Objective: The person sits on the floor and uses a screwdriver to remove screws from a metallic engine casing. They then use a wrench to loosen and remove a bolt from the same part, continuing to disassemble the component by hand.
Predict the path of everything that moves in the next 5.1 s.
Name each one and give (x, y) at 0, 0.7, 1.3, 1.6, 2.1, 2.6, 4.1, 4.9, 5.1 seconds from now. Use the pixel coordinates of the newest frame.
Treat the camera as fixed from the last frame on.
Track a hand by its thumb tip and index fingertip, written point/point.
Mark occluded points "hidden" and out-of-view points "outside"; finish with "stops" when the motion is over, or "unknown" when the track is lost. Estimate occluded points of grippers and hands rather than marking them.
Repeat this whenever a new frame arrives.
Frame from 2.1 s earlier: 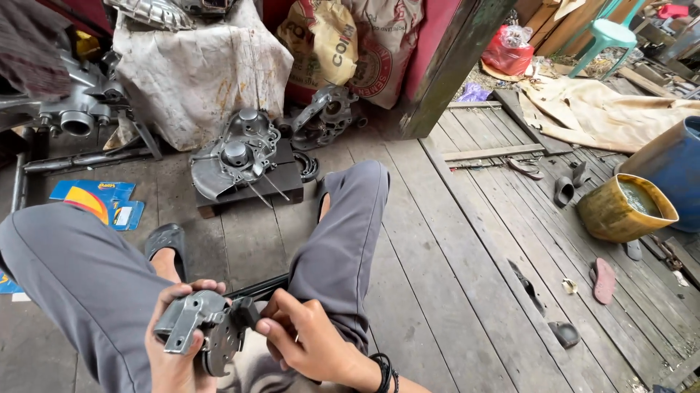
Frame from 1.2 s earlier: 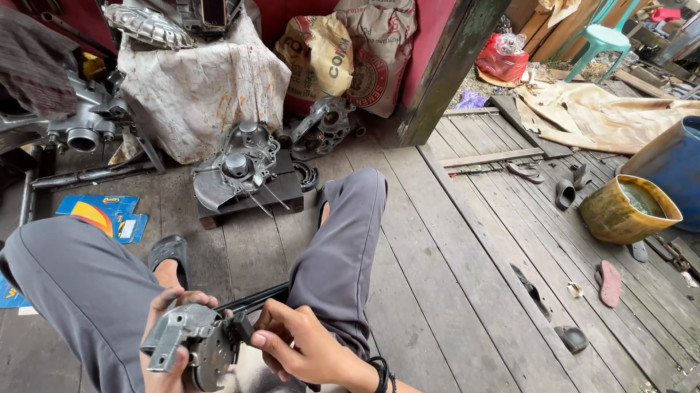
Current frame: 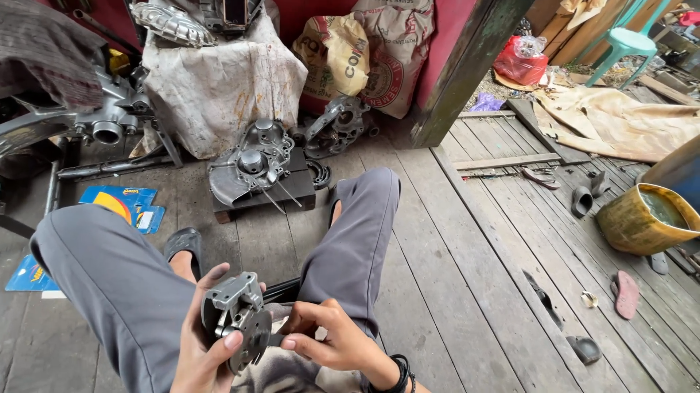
small gray metal engine casing: (237, 320) (253, 334) (246, 330) (247, 328) (250, 329) (251, 331) (256, 323) stops
left hand: (238, 335)/(225, 268) (222, 305)/(238, 278) (209, 303)/(232, 280) (212, 301)/(235, 280) (216, 297)/(235, 278) (217, 297)/(238, 281) (229, 293)/(247, 275) stops
right hand: (281, 344)/(293, 340) (273, 370)/(292, 344) (271, 359)/(287, 336) (269, 362)/(288, 337) (265, 357)/(286, 336) (264, 364)/(286, 341) (266, 366)/(290, 340) (267, 366)/(290, 341) (270, 359)/(293, 337)

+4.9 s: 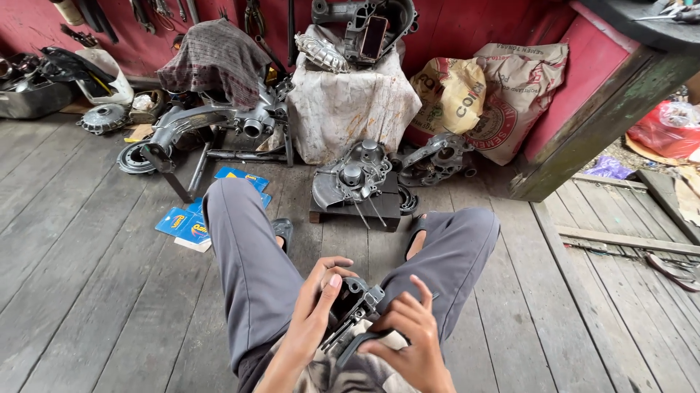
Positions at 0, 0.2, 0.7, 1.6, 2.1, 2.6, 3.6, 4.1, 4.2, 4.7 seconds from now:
black-handled wire brush: (381, 332) (381, 333) (395, 323) (395, 324) (381, 335) (381, 332) (400, 318) (387, 328) (386, 327) (399, 319)
right hand: (352, 351)/(374, 338) (356, 346)/(376, 336) (367, 337)/(389, 328) (360, 339)/(380, 328) (356, 347)/(379, 337) (355, 346)/(376, 334) (369, 330)/(389, 321) (361, 344)/(380, 330) (361, 344)/(379, 330) (369, 333)/(389, 323)

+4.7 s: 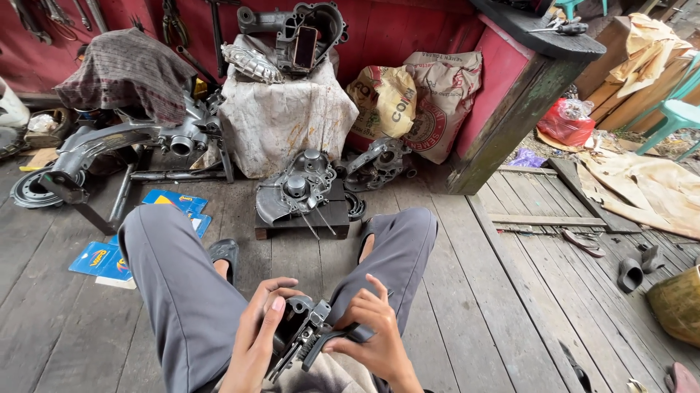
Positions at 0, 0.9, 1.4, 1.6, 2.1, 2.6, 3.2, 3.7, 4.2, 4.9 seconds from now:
small gray metal engine casing: (299, 331) (299, 331) (298, 331) (299, 328) (291, 331) (293, 312) (288, 318) (286, 291) (283, 276) (285, 244)
black-handled wire brush: (345, 332) (343, 336) (334, 341) (345, 329) (337, 338) (345, 329) (341, 335) (325, 325) (321, 298) (315, 270)
left hand: (278, 300)/(297, 285) (279, 298)/(297, 285) (277, 297)/(296, 283) (276, 297)/(294, 284) (278, 303)/(293, 292) (274, 290)/(290, 279) (266, 292)/(285, 282) (265, 261)/(288, 256) (264, 259)/(282, 252) (269, 226)/(283, 221)
right hand: (315, 353)/(335, 338) (311, 354)/(332, 341) (305, 363)/(326, 346) (316, 345)/(336, 334) (312, 353)/(331, 342) (330, 336)/(339, 335) (326, 339)/(337, 345) (311, 326)/(322, 329) (313, 308)/(324, 315) (308, 269)/(309, 269)

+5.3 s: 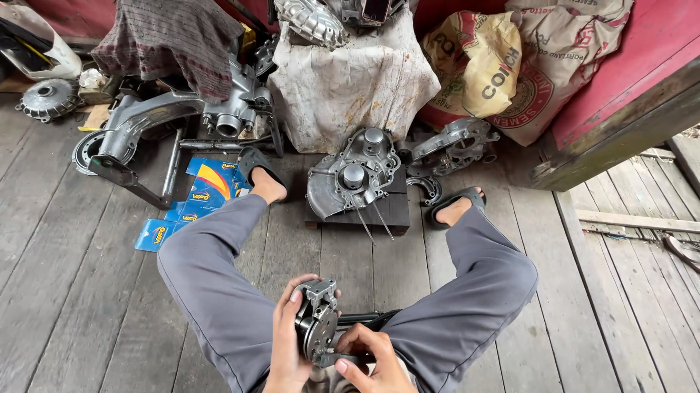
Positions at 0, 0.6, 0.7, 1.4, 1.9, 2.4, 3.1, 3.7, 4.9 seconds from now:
small gray metal engine casing: (317, 320) (313, 314) (314, 309) (321, 315) (343, 274) (345, 281) (346, 281) (346, 292) (352, 296)
black-handled wire brush: (352, 359) (354, 346) (360, 337) (363, 346) (390, 308) (389, 309) (390, 301) (383, 324) (395, 303)
left hand: (301, 292)/(316, 278) (294, 293)/(306, 276) (309, 299)/(306, 275) (321, 307)/(317, 281) (341, 264)/(342, 237) (347, 279)/(349, 248) (349, 276)/(346, 250) (351, 280)/(348, 255) (361, 291)/(357, 264)
right hand: (341, 364)/(343, 354) (347, 346)/(355, 344) (352, 336)/(355, 333) (356, 343)/(360, 340) (378, 303)/(388, 304) (374, 309)/(380, 305) (373, 308)/(383, 309) (367, 325)/(376, 324) (376, 322)/(373, 312)

